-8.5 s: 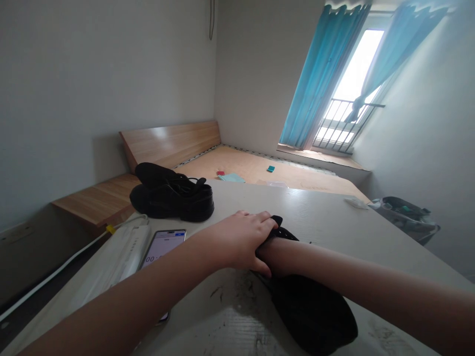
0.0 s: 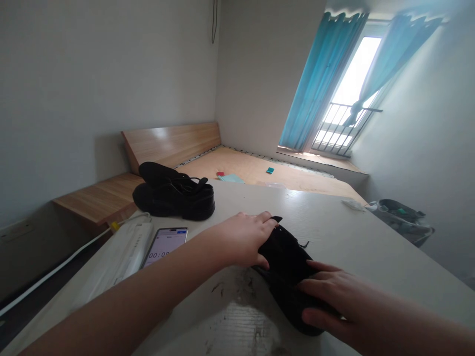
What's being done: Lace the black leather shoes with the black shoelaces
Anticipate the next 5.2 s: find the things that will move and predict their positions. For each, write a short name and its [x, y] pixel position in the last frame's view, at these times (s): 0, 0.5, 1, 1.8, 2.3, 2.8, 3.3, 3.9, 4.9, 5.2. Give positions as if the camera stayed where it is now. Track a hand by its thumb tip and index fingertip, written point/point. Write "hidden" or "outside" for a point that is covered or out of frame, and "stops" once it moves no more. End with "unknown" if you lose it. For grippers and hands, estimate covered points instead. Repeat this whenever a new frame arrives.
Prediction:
black leather shoe: [291, 272] [293, 295] [290, 292] [277, 283] stops
black shoelace: [304, 245] [304, 245] [304, 245] [294, 202] [289, 189] [275, 176] [254, 156] [237, 173] [254, 167] [256, 166]
left hand: [267, 268]/[277, 228] [299, 289]/[283, 271] [285, 323]/[283, 299] [289, 211]/[275, 203] [277, 195]/[270, 208] [253, 151]/[259, 170] [211, 130]/[225, 138] [229, 150]/[244, 147] [212, 148]/[202, 126] [220, 153]/[211, 129]
right hand: [308, 309]/[301, 304] [311, 336]/[313, 333] unknown

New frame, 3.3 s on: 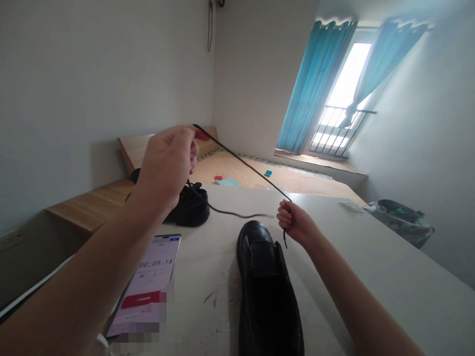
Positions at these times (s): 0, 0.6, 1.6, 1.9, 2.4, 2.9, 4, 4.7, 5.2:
black shoelace: [241, 160] [216, 179] [244, 172] [246, 170] [244, 171] [296, 235] [279, 241] [292, 248] [287, 238]
left hand: [196, 135]/[209, 143] [216, 155]/[231, 151] [198, 154]/[187, 131] [205, 159]/[196, 135] [172, 145]/[160, 121] [273, 227]/[279, 233] [279, 248]/[278, 254] [277, 239]/[274, 242] [270, 191]/[280, 190]
right hand: [283, 199]/[278, 204] [294, 197]/[287, 197] [307, 197]/[302, 197] [323, 196]/[315, 194] [350, 207]/[349, 208] [316, 197]/[313, 196] [284, 254]/[288, 260] [280, 238]/[277, 241] [307, 191]/[310, 206]

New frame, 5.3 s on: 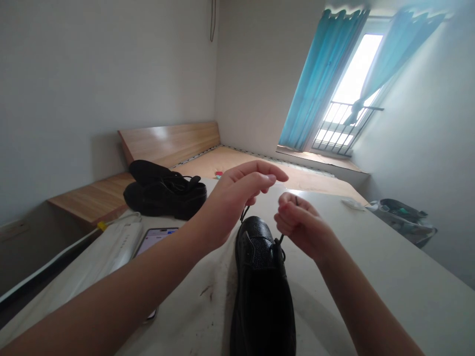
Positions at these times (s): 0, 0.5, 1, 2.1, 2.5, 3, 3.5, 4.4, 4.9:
black leather shoe: [262, 285] [262, 285] [262, 285] [262, 285] [262, 285] [260, 283] [260, 282] [262, 284] [267, 297]
black shoelace: [280, 240] [262, 176] [263, 176] [252, 207] [219, 253] [225, 242] [220, 252] [250, 232] [254, 226]
left hand: [269, 179]/[284, 182] [283, 178]/[314, 181] [233, 150]/[227, 108] [250, 195]/[243, 194] [251, 209]/[250, 217] [243, 212]/[238, 226] [231, 228]/[231, 233] [239, 234]/[244, 229] [214, 226]/[216, 229]
right hand: [288, 200]/[286, 208] [256, 212]/[248, 212] [286, 193]/[279, 178] [253, 214]/[256, 222] [253, 228]/[252, 228] [254, 220]/[257, 233] [244, 233]/[252, 235] [252, 241]/[248, 243] [273, 197]/[270, 208]

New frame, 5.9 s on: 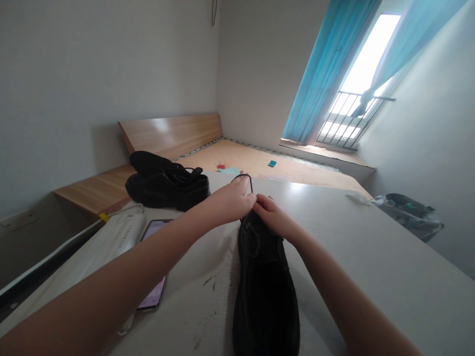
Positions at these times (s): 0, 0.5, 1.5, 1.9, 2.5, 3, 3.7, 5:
black shoelace: [251, 190] [252, 208] [228, 258] [253, 215] [268, 229] [270, 225] [268, 225] [261, 169]
left hand: [251, 194]/[249, 184] [249, 218]/[251, 220] [234, 232]/[230, 229] [240, 193]/[238, 190] [261, 231]/[277, 243] [259, 204]/[264, 204] [257, 206]/[255, 202] [221, 104]/[228, 118]
right hand: [250, 204]/[253, 210] [257, 204]/[258, 211] [251, 209]/[251, 220] [254, 205]/[258, 214] [275, 189]/[270, 196] [261, 200]/[261, 211] [258, 200]/[258, 219] [278, 202]/[286, 226]

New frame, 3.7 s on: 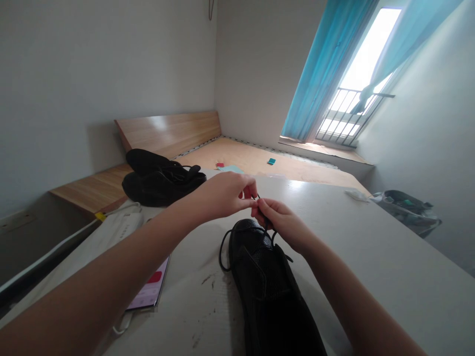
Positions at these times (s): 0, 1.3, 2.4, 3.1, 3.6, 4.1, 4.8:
black leather shoe: [269, 289] [269, 289] hidden [264, 284] [255, 272] stops
black shoelace: [266, 222] [257, 165] [274, 234] [275, 211] [268, 207] [260, 222] [265, 223]
left hand: [255, 203]/[252, 199] [215, 97]/[222, 112] unknown
right hand: [256, 197]/[256, 217] [276, 199]/[283, 223] [288, 155]/[299, 189] [291, 136]/[289, 151] [330, 128]/[342, 138] [294, 181]/[303, 201] [283, 233]/[294, 247]

